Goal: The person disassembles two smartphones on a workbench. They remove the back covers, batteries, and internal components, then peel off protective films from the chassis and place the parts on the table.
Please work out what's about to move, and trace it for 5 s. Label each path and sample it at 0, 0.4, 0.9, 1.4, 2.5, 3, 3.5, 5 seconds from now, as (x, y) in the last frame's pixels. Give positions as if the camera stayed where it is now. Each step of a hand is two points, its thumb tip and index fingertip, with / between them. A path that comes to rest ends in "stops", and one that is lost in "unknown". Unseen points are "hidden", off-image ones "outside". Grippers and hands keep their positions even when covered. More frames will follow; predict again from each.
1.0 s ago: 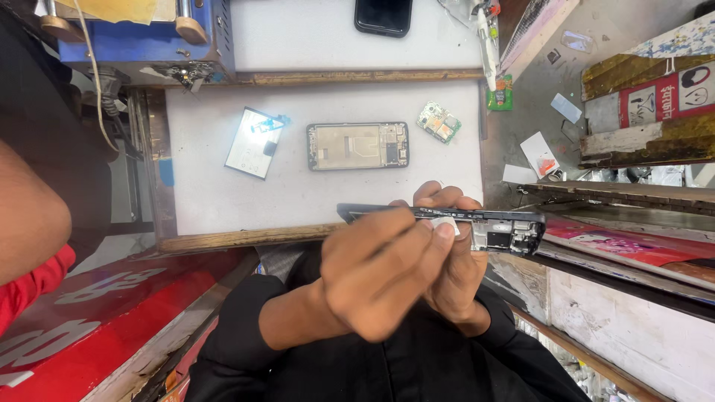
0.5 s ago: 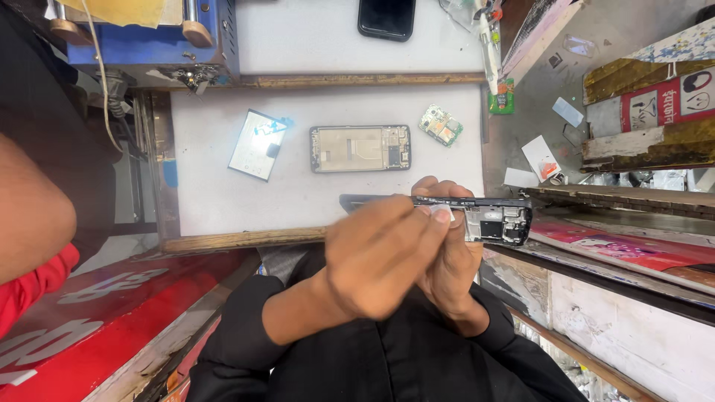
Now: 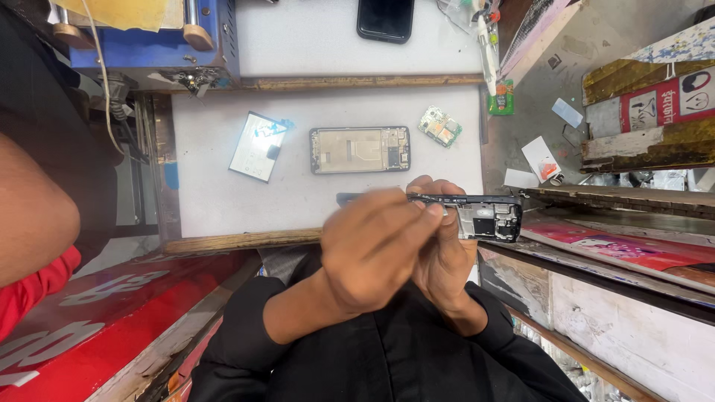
left hand: (424, 226)/(428, 201) (422, 219)/(437, 211) (430, 223)/(445, 212) (429, 233)/(437, 209) (413, 226)/(431, 213) (421, 224)/(428, 205) (420, 230)/(432, 204) (435, 245)/(444, 225)
right hand: (450, 213)/(436, 187) (444, 213)/(424, 193) (447, 215)/(422, 196) (450, 216)/(431, 187) (444, 222)/(410, 201) (443, 216)/(430, 183) (438, 215)/(427, 185) (446, 223)/(420, 191)

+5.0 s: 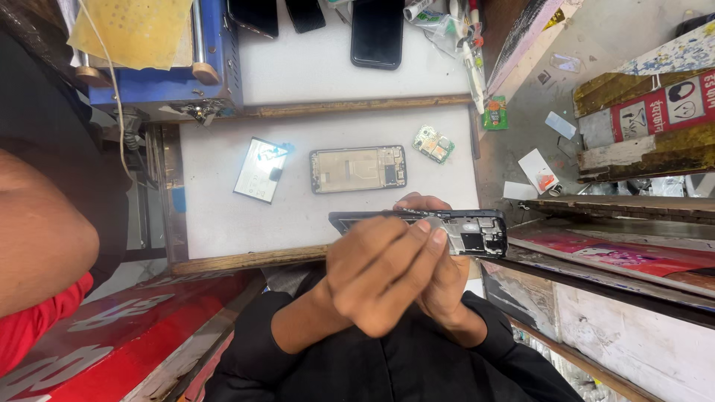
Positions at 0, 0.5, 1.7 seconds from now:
left hand: (429, 251)/(435, 231) (431, 248)/(444, 238) (405, 264)/(409, 255)

